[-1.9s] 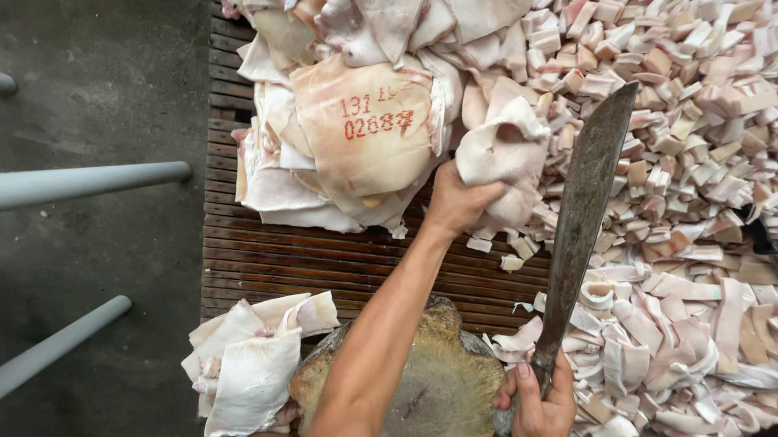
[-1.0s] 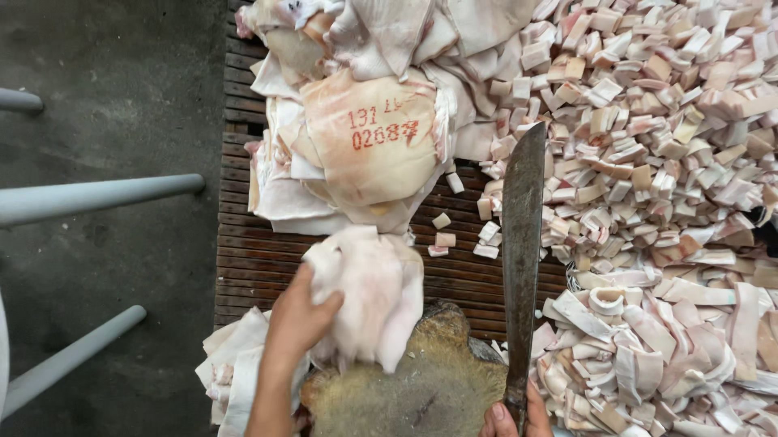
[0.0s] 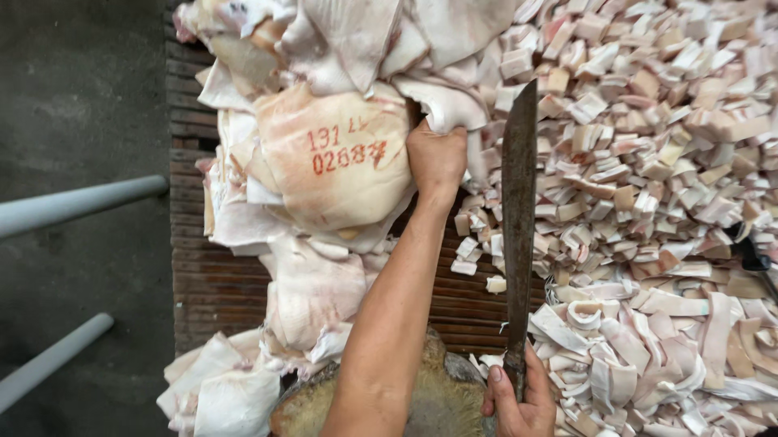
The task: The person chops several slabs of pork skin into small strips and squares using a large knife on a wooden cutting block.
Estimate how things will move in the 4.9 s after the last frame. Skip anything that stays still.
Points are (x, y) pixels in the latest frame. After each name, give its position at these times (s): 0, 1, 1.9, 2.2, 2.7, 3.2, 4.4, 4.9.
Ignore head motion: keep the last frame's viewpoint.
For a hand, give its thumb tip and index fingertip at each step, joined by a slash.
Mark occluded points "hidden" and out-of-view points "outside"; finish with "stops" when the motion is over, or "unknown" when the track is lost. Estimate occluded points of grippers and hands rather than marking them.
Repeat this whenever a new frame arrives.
large machete-style knife: (519, 231) (526, 234) (515, 243) (531, 240) (547, 222) (524, 241) (515, 275) (463, 362)
white folded pork skin slab: (442, 106) (308, 302) hidden hidden hidden hidden hidden hidden
pinkish pork skin slab: (477, 140) (460, 132) (365, 305) (392, 297) (392, 297) hidden hidden hidden
pork skin slab with red streak: (462, 27) (462, 27) (462, 27) (462, 27) (480, 30) (386, 290) (326, 310) (326, 310)
triangular pork skin slab with dark spot: hidden hidden hidden hidden hidden (456, 22) (452, 161) (389, 303)
left hand: (455, 134)/(456, 128) (452, 62)/(433, 87) (349, 321)/(319, 288) (440, 125)/(452, 32) (459, 29)/(466, 27) (328, 333)/(361, 304) (401, 231)/(399, 202) (348, 415)/(369, 392)
right hand: (497, 373)/(516, 341) (501, 383)/(522, 350) (498, 393)/(516, 356) (501, 384)/(520, 350) (510, 366)/(527, 338) (499, 390)/(518, 353) (485, 422)/(505, 392) outside/(465, 412)

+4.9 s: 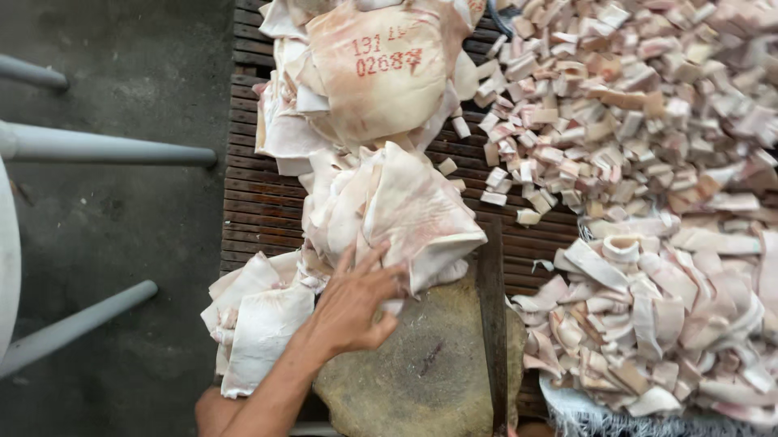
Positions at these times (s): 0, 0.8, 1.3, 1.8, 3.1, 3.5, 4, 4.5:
large machete-style knife: (492, 334) (480, 388) (484, 396) (480, 410) (484, 411) (483, 400) stops
triangular pork skin slab with dark spot: (419, 218) (395, 416) outside outside outside (418, 404) (395, 367) (400, 396)
left hand: (387, 318)/(405, 300) outside (429, 409)/(413, 380) outside outside (414, 384)/(393, 341) (357, 301)/(364, 298) (353, 352)/(348, 340)
right hand: (484, 409)/(499, 386) outside outside outside outside outside outside outside

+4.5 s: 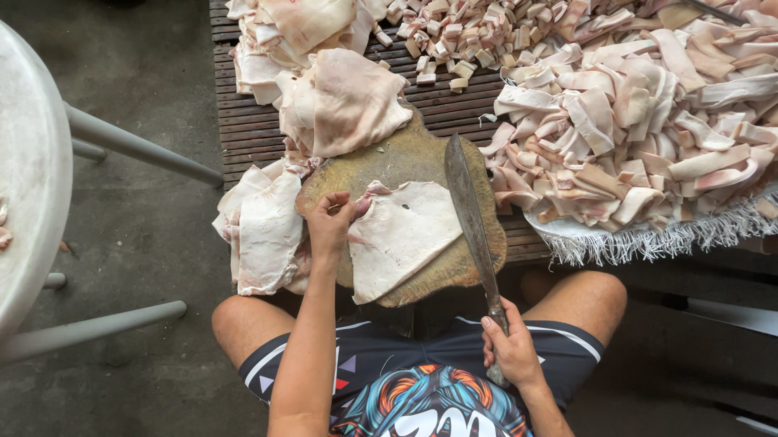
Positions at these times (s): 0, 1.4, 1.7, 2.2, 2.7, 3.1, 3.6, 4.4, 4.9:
large machete-style knife: (473, 233) (432, 209) (478, 200) (457, 154) (418, 210) (424, 210) (574, 155) (394, 198) (370, 219)
triangular pork skin slab with dark spot: (402, 237) (380, 250) (380, 245) (380, 244) (374, 251) (377, 242) (370, 246) (364, 251) (357, 255)
left hand: (355, 204)/(350, 198) (335, 245)/(338, 235) (334, 242)/(339, 232) (337, 244)/(342, 234) (339, 243)/(345, 235) (338, 242)/(343, 232) (335, 243)/(339, 233) (333, 242)/(331, 238) (331, 245)/(329, 239)
right hand: (485, 321)/(487, 299) (476, 313)/(478, 273) (475, 317)/(470, 310) (497, 334)/(511, 295) (457, 295)/(459, 258) (457, 314)/(462, 286) (494, 346)/(501, 324) (447, 313)/(449, 277) (430, 308)/(421, 274)

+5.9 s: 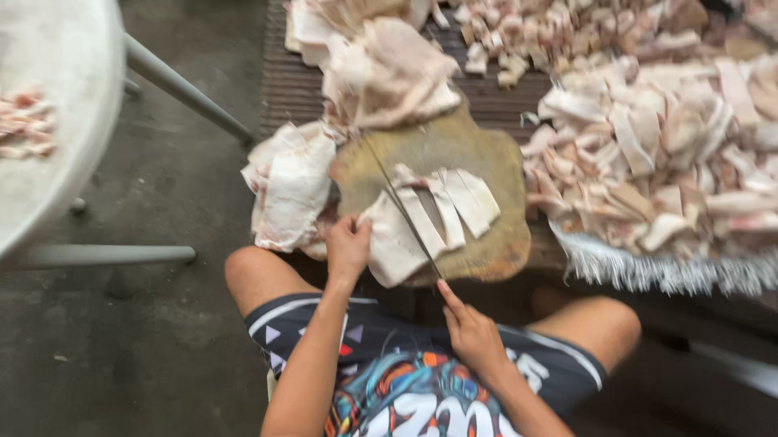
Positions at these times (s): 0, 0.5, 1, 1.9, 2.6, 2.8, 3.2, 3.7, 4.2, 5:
large machete-style knife: (407, 218) (477, 175) (414, 175) (508, 134) (520, 182) (582, 194) (585, 209) (641, 195) (518, 208) (517, 209)
pork skin slab with red streak: (391, 75) (391, 75) (391, 75) (391, 75) (391, 75) (391, 75) (391, 75) (391, 75) (423, 71) (419, 206)
triangular pork skin slab with dark spot: (407, 231) (416, 222) (420, 209) (420, 209) (456, 199) (472, 205) (483, 207) (604, 88) hidden hidden
left hand: (368, 218)/(363, 216) (395, 214)/(394, 205) (360, 214)/(355, 206) (359, 247)/(361, 243) (448, 211)/(439, 185) (432, 227)/(484, 184) (470, 243)/(474, 214) (585, 151)/(559, 109) (412, 112)/(415, 91) (367, 202)/(358, 194)
right hand: (444, 304)/(442, 272) (490, 269)/(498, 237) (466, 308)/(469, 267) (471, 324)/(493, 300) (524, 297)/(541, 262) (559, 305)/(585, 273) (550, 314)/(576, 286) (559, 312)/(596, 293) (512, 299)/(530, 270) (518, 285)/(532, 256)

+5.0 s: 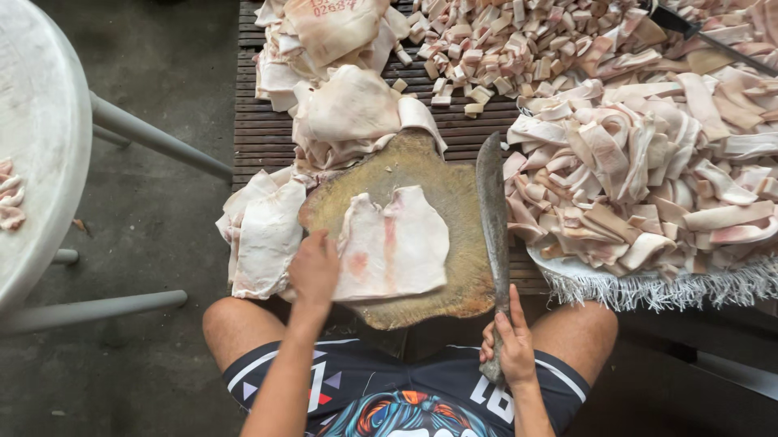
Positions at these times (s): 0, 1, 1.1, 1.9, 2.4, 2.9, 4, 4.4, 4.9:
large machete-style knife: (495, 237) (427, 228) (423, 239) (447, 225) (417, 242) (488, 179) (407, 249) (450, 228) (419, 236)
pork skin slab with red streak: (389, 246) (394, 259) (392, 263) (389, 264) (389, 265) (382, 263) (352, 266) (382, 246) (390, 240)
left hand: (341, 241)/(331, 232) (360, 264)/(362, 253) (357, 262)/(363, 251) (352, 260)/(356, 245) (355, 262)/(360, 246) (348, 260)/(356, 244) (324, 257)/(322, 242) (370, 266)/(349, 242) (359, 253)/(344, 233)
right hand: (499, 316)/(513, 285) (451, 332)/(456, 298) (445, 329)/(447, 296) (472, 317)/(476, 280) (443, 329)/(442, 298) (493, 358)/(518, 334) (447, 331)/(445, 300) (479, 298)/(481, 264) (450, 324)/(451, 287)

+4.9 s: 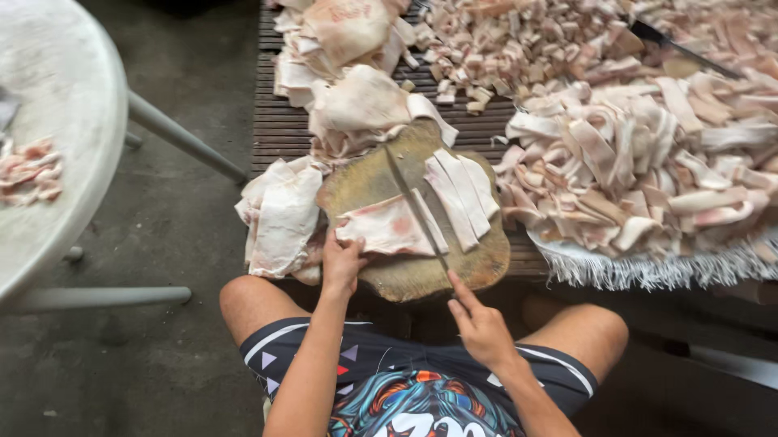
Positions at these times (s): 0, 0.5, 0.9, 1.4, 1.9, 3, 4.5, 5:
large machete-style knife: (421, 218) (429, 228) (532, 161) (434, 227) (441, 238) (412, 213) (398, 214) (408, 216)
pork skin slab with red streak: (393, 226) (390, 225) (383, 225) (375, 231) (373, 242) (375, 231) (441, 193) (441, 193)
left hand: (362, 240)/(348, 223) (358, 248)/(344, 226) (351, 243)/(346, 231) (349, 244)/(349, 230) (349, 232)/(356, 219) (352, 249)/(347, 242) (347, 246)/(345, 238) (353, 238)/(360, 228)
right hand: (450, 299)/(451, 265) (453, 313)/(455, 279) (494, 335)/(513, 311) (465, 312)/(469, 280) (466, 309)/(472, 275) (446, 304)/(447, 270) (439, 295)/(438, 263) (441, 295)/(443, 262)

